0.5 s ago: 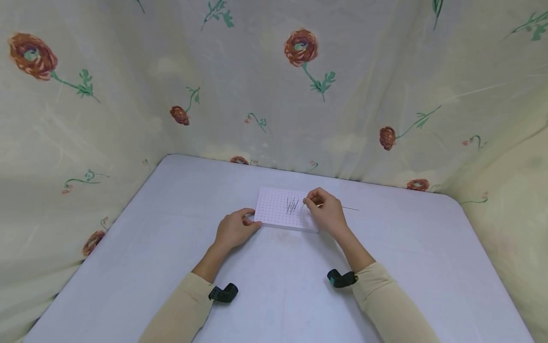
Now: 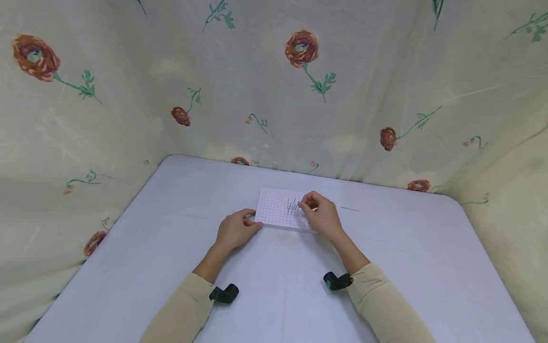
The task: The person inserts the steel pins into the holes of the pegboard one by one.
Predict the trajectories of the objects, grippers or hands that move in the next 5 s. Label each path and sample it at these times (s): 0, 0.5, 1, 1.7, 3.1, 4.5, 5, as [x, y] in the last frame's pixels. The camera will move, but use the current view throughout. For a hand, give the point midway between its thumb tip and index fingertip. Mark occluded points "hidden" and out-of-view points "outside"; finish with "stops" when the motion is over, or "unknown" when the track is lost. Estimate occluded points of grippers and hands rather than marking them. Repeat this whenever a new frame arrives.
right hand: [305, 202] [303, 204] [302, 207] [306, 209] [363, 209] [368, 214] [362, 211]

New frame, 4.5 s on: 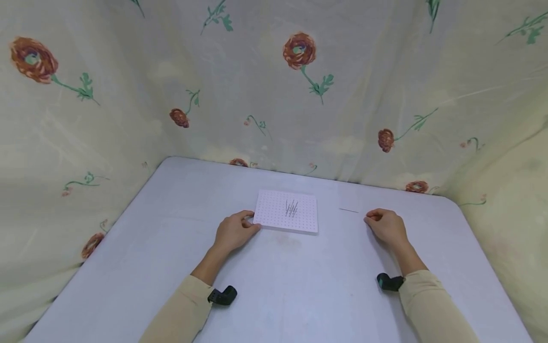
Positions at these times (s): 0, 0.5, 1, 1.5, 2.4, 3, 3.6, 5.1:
thin steel pin: [349, 211] [349, 210] [347, 211] [347, 209] [354, 206] [342, 206] [327, 206] [297, 214]
right hand: [367, 215] [361, 212] [357, 211] [358, 212] [362, 212] [351, 205] [335, 198] [305, 206]

